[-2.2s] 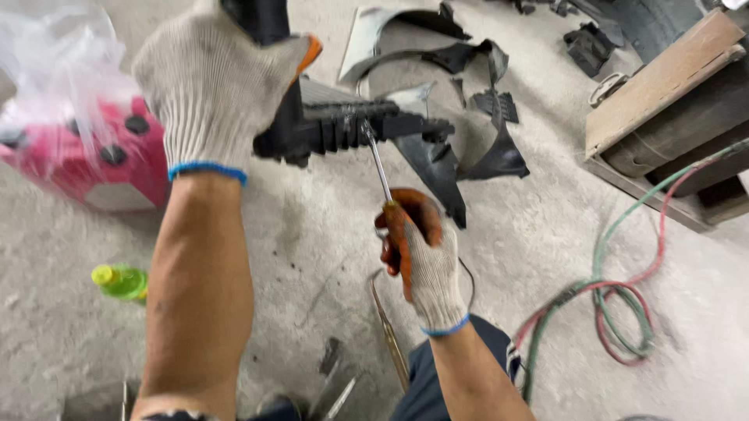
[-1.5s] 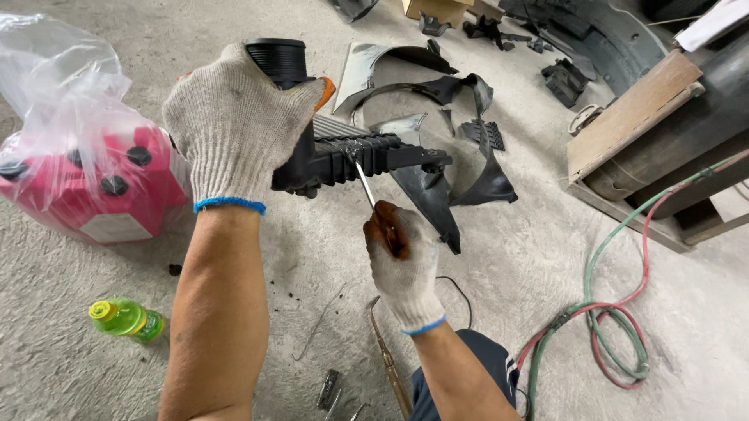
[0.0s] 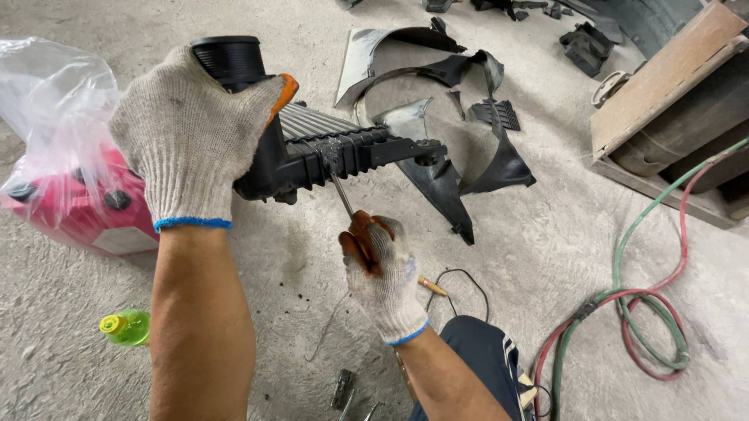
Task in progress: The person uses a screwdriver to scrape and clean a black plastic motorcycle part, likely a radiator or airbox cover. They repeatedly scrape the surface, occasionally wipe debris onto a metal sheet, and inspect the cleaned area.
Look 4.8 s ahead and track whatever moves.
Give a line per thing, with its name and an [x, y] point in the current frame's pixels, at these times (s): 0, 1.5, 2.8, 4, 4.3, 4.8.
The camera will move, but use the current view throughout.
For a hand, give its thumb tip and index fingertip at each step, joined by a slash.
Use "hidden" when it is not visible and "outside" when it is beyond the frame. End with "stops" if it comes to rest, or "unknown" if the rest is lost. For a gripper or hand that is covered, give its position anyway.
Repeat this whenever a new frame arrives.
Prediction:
yellow-handled screwdriver: [352, 218] [362, 210] [365, 204] [369, 215] [379, 212] [367, 210]
right hand: [348, 235]/[364, 216] [362, 222]/[364, 211] [366, 221]/[371, 211] [379, 218]/[372, 210] [395, 214]/[384, 208] [383, 209]/[370, 206]

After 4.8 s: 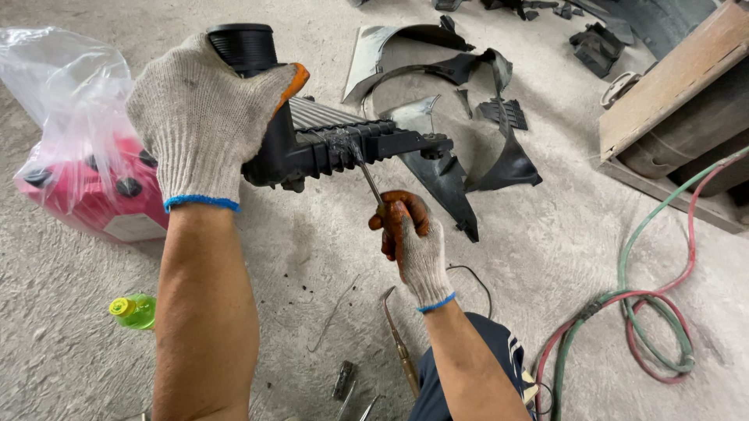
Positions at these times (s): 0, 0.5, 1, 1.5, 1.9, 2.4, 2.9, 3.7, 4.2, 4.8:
black finned radiator with pipe neck: [323, 131] [325, 131] [328, 130] [313, 128] [276, 144] [266, 148] [271, 146] [264, 149] [280, 140] [288, 135]
yellow-handled screwdriver: [380, 201] [376, 199] [364, 209] [410, 210] [409, 157] [319, 136] [302, 146] [285, 125] [347, 211] [337, 201]
left hand: [301, 75]/[240, 79] [304, 74]/[237, 69] [302, 74]/[239, 72] [282, 71]/[226, 76] [250, 90]/[185, 80] [248, 89]/[184, 64] [256, 92]/[193, 74] [252, 92]/[187, 73] [255, 81]/[192, 71] [268, 77]/[210, 75]
right hand: [396, 200]/[383, 197] [394, 193]/[377, 194] [381, 209]/[370, 209] [420, 233]/[415, 214] [413, 192]/[421, 146] [328, 136]/[316, 113] [307, 146]/[300, 115] [278, 124]/[280, 91] [355, 215]/[350, 217] [338, 207]/[327, 213]

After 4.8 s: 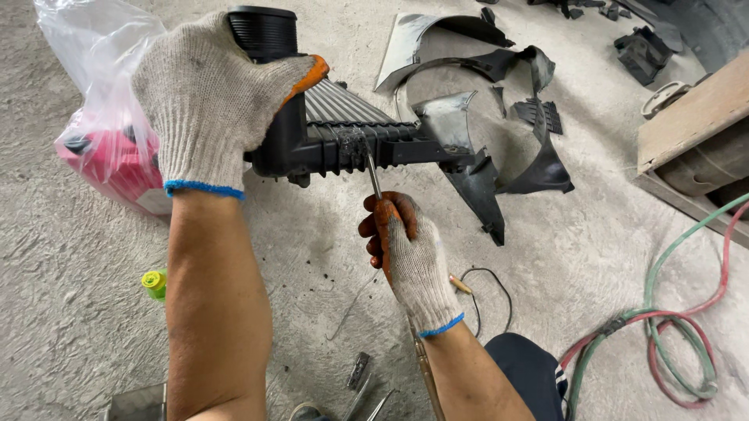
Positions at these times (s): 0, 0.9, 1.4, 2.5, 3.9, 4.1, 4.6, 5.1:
black finned radiator with pipe neck: [337, 124] [339, 107] [346, 131] [343, 119] stops
yellow-handled screwdriver: [378, 194] [357, 189] [379, 205] [387, 215] [368, 222] [383, 213] [362, 207] [358, 194]
left hand: [325, 63]/[266, 57] [319, 46]/[263, 52] [337, 68]/[281, 61] [325, 66]/[267, 52] [323, 63]/[263, 42] [326, 63]/[263, 46] [321, 68]/[264, 51] [329, 64]/[265, 39]
right hand: [379, 201]/[366, 206] [346, 212]/[360, 200] [373, 218]/[384, 211] [387, 226]/[374, 223] [370, 237]/[366, 234] [386, 210]/[372, 218] [372, 204]/[356, 216] [358, 192]/[340, 202]

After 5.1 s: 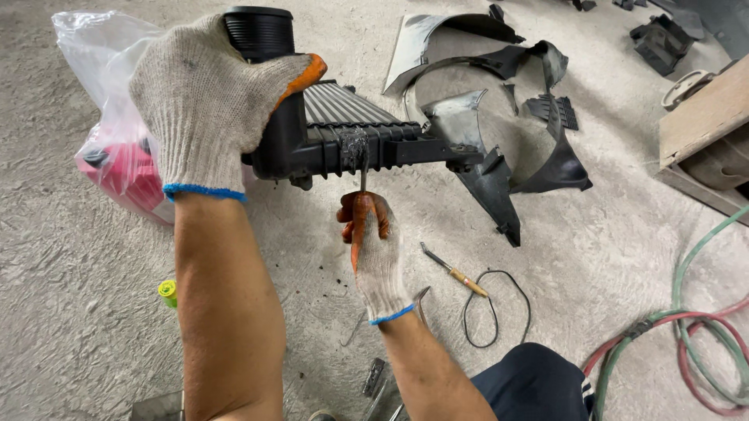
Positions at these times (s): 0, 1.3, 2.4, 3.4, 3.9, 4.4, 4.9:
black finned radiator with pipe neck: [339, 122] [339, 120] [335, 116] [338, 117] [336, 116] [322, 129] [321, 129]
yellow-handled screwdriver: [363, 194] [358, 205] [389, 191] [370, 192] [382, 186] [403, 196] [363, 191]
left hand: [323, 66]/[262, 47] [317, 63]/[256, 44] [315, 59]/[251, 45] [315, 60]/[251, 48] [309, 58]/[252, 56] [297, 66]/[235, 59] [294, 66]/[234, 59]
right hand: [362, 193]/[345, 203] [365, 199]/[352, 208] [392, 199]/[389, 201] [372, 200]/[369, 197] [385, 191]/[389, 193] [400, 197]/[398, 209] [362, 196]/[358, 209]

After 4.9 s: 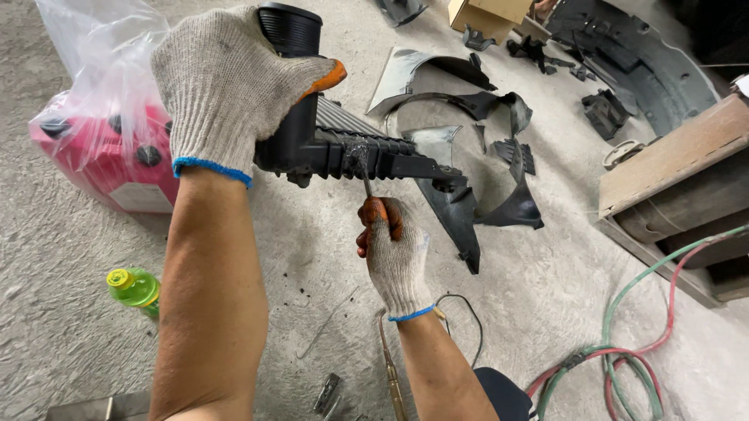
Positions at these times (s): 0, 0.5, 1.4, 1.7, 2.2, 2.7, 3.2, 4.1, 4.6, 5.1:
black finned radiator with pipe neck: [345, 132] [344, 131] [346, 130] [348, 128] [345, 129] [350, 129] [379, 142] [388, 156] [390, 155] [384, 153]
yellow-handled screwdriver: [370, 196] [375, 197] [364, 225] [360, 223] [342, 220] [345, 233] [367, 241] [361, 242] [378, 260] [378, 240]
left hand: [334, 71]/[273, 53] [335, 72]/[272, 52] [352, 68]/[292, 49] [354, 70]/[295, 52] [351, 72]/[291, 58] [355, 72]/[297, 60] [385, 95]/[338, 80] [395, 132]/[342, 114] [398, 129]/[346, 114] [389, 127]/[341, 117]
right hand: [370, 201]/[361, 213] [373, 200]/[370, 208] [376, 212]/[358, 224] [364, 225]/[346, 227] [356, 209]/[336, 221] [343, 226]/[334, 235] [385, 238]/[365, 238] [377, 227]/[366, 226] [395, 254]/[370, 252] [405, 230]/[368, 225]

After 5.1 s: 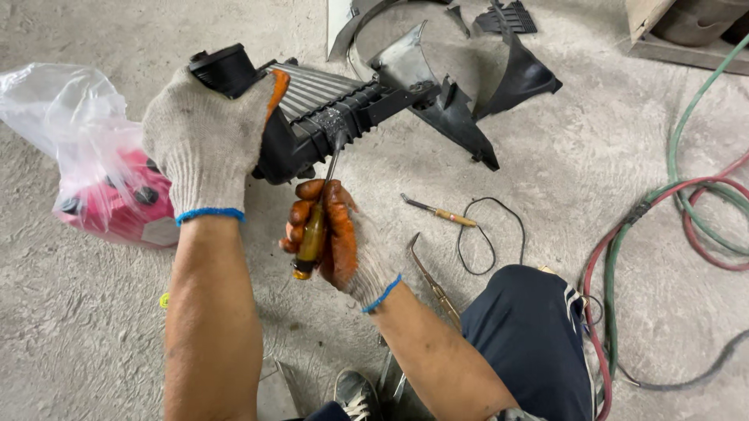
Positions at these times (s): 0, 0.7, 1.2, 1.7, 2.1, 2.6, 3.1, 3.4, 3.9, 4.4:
black finned radiator with pipe neck: [320, 99] [324, 102] [297, 125] [273, 211] stops
yellow-handled screwdriver: [321, 207] [322, 209] [365, 281] [397, 276] [368, 287] [317, 380] [277, 402] [273, 400] [281, 404] [272, 404]
bent metal sheet: [276, 392] [276, 392] [276, 392] [276, 392] [276, 392] outside outside outside outside outside
left hand: [276, 79]/[225, 91] [286, 83]/[226, 91] [247, 138]/[189, 121] [274, 318]/[227, 294] outside outside outside outside outside outside
right hand: [342, 186]/[307, 194] [332, 181]/[322, 194] [377, 267]/[349, 284] [394, 261]/[384, 272] [364, 295]/[354, 284] [313, 374]/[311, 367] [278, 402]/[284, 391] [276, 399]/[283, 387] [278, 401]/[298, 403] [273, 403]/[278, 391]

